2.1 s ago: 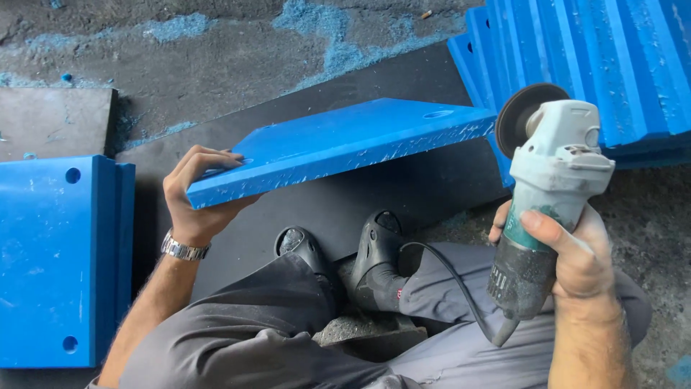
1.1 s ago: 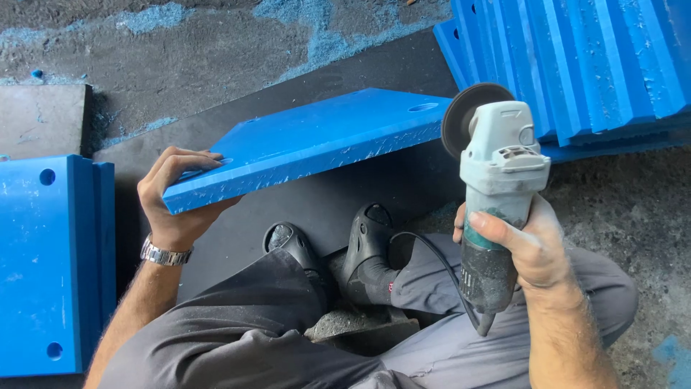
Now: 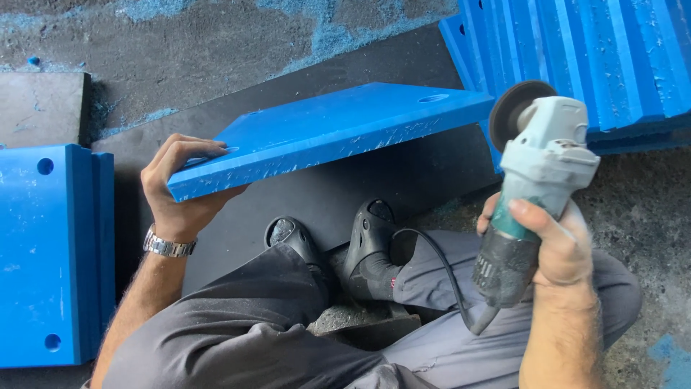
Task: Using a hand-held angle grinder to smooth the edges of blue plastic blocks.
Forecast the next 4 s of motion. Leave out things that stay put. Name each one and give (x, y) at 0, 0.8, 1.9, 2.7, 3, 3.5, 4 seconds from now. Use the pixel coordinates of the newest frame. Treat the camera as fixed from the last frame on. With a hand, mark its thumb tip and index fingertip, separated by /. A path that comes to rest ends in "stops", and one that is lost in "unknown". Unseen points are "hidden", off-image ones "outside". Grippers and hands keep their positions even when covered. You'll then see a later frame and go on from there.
blue plastic block: (333, 128) (323, 131) (309, 136) (297, 139) (307, 144) (304, 141) (279, 150)
angle grinder: (529, 200) (452, 218) (446, 225) (390, 240) (300, 252) (326, 250) (340, 245)
left hand: (249, 181)/(220, 148) (251, 182)/(219, 151) (251, 184)/(214, 158) (242, 181)/(202, 158) (239, 185)/(205, 166) (236, 180)/(204, 165) (238, 185)/(199, 163)
right hand: (513, 210)/(499, 185) (428, 238)/(425, 214) (423, 245)/(421, 215) (366, 259)/(367, 237) (281, 289)/(291, 240) (305, 283)/(312, 260) (320, 273)/(326, 239)

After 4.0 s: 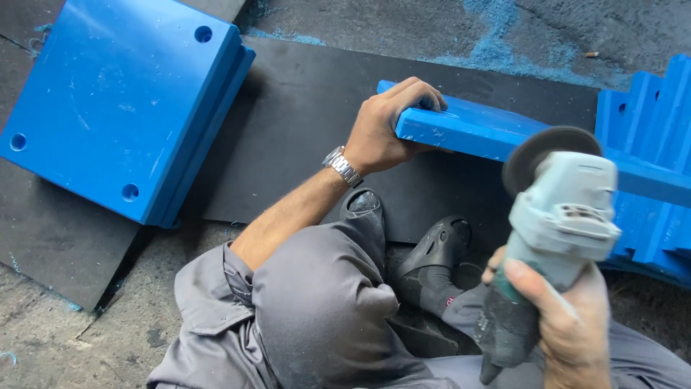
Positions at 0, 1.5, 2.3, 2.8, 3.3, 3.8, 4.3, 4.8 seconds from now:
blue plastic block: (524, 138) (527, 134) (543, 145) (548, 149) (555, 127) (564, 77) (539, 50) (590, 82)
angle grinder: (543, 254) (511, 253) (578, 285) (571, 291) outside (641, 319) (631, 308) (652, 320)
left hand: (442, 146)/(435, 109) (442, 145)/(438, 105) (436, 156)/(437, 124) (436, 154)/(440, 123) (453, 119)/(444, 60) (689, 94)/outside outside (502, 38)/(483, 8)
right hand: (511, 267)/(513, 239) (476, 268)/(477, 248) (590, 287)/(550, 262) (579, 304)/(538, 277) outside/(686, 308) (658, 314)/(618, 295) (645, 304)/(606, 290) (669, 332)/(625, 292)

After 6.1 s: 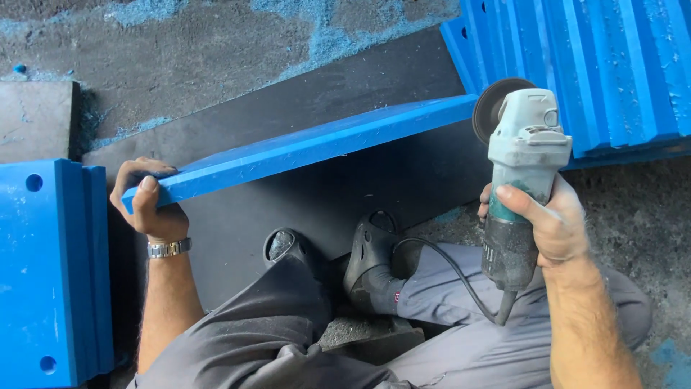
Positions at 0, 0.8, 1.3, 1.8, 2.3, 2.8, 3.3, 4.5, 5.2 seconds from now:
blue plastic block: (313, 146) (311, 149) (306, 146) (301, 145) (303, 147) (311, 137) (312, 139) (304, 148) (301, 153)
angle grinder: (520, 186) (518, 187) (508, 189) (450, 206) (392, 212) (411, 200) (413, 203) (258, 243) (263, 249)
left hand: (151, 184)/(167, 172) (147, 186)/(162, 176) (145, 185)/(159, 172) (143, 182)/(159, 169) (144, 180)/(161, 169) (216, 186)/(176, 159) (217, 186)/(179, 164) (208, 186)/(178, 173) (212, 190)/(185, 171)
right hand: (503, 192)/(500, 167) (502, 191)/(498, 168) (491, 193)/(485, 175) (433, 211)/(433, 191) (371, 230)/(376, 196) (388, 212)/(396, 187) (389, 203)/(394, 182) (230, 264)/(252, 227) (240, 265)/(253, 234)

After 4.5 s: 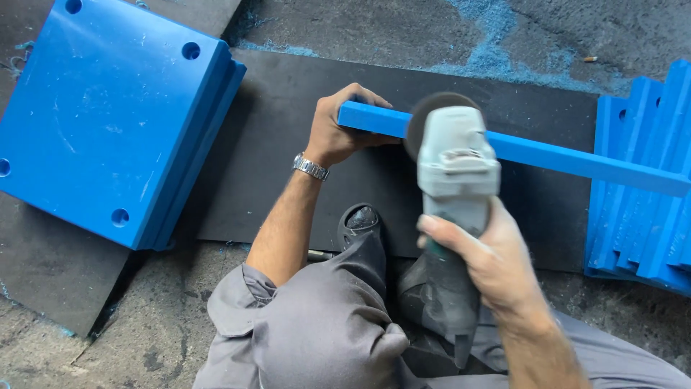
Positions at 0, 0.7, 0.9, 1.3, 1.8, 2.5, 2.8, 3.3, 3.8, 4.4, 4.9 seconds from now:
blue plastic block: (518, 150) (515, 154) (509, 153) (516, 154) (504, 148) (517, 93) (480, 108) (653, 85) (559, 158) (538, 138) (532, 143)
angle grinder: (453, 216) (463, 225) (422, 222) (482, 247) outside (684, 331) (687, 331) outside outside outside outside
left hand: (391, 136)/(377, 111) (390, 142)/(379, 112) (388, 137)/(377, 111) (390, 144)/(376, 117) (397, 140)/(387, 111) (637, 121)/(672, 70) (666, 120)/(682, 108) outside (469, 146)/(463, 100) (447, 143)/(430, 95) (444, 148)/(429, 103)
right hand: (428, 222)/(439, 198) (445, 229)/(441, 205) (413, 227)/(405, 208) (486, 233)/(463, 229) outside outside/(652, 304) outside/(659, 302) outside outside outside outside

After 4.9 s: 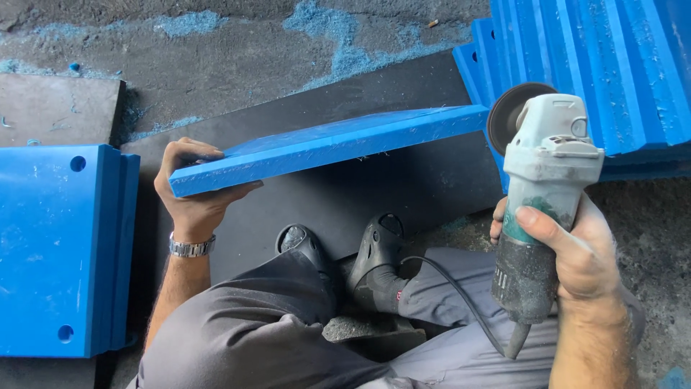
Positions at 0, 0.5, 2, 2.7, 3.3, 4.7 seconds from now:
blue plastic block: (335, 144) (332, 145) (332, 144) (327, 150) (325, 154) (327, 156)
angle grinder: (540, 203) (500, 207) (519, 220) (409, 229) (338, 245) (313, 259)
left hand: (259, 183)/(216, 154) (260, 183)/(218, 154) (259, 181)/(215, 154) (260, 187)/(223, 164) (249, 185)/(211, 168) (248, 189)/(209, 169)
right hand: (523, 214)/(519, 179) (482, 224)/(480, 192) (501, 229)/(493, 201) (388, 244)/(395, 210) (314, 272)/(323, 235) (289, 286)/(304, 249)

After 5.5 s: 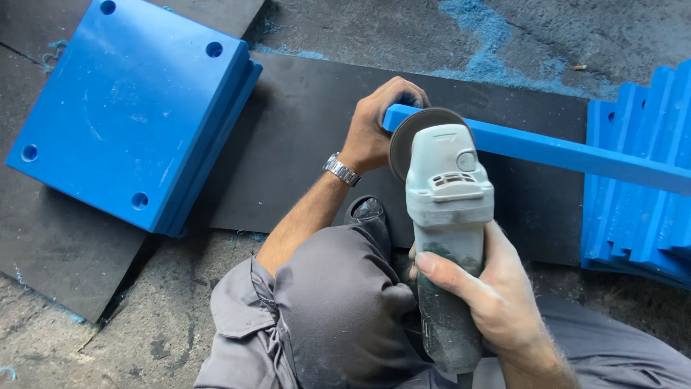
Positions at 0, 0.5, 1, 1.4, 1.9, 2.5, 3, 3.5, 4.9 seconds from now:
blue plastic block: (551, 151) (549, 150) (540, 149) (536, 153) (530, 153) (604, 111) (601, 100) (587, 95) (378, 153)
angle grinder: (448, 238) (576, 287) (570, 288) outside outside outside (576, 249) (575, 226) (579, 217)
left hand: (437, 140)/(420, 108) (443, 144)/(426, 111) (438, 154)/(427, 119) (440, 154)/(431, 118) (440, 152)/(435, 117) (568, 110)/(596, 61) (576, 79)/(615, 24) (540, 87)/(552, 47) (306, 55)/(299, 53)
right hand: (426, 259)/(433, 227) (577, 307)/(549, 257) (593, 297)/(548, 270) outside outside outside (557, 266)/(592, 263) (549, 236)/(596, 236) (485, 158)/(483, 180)

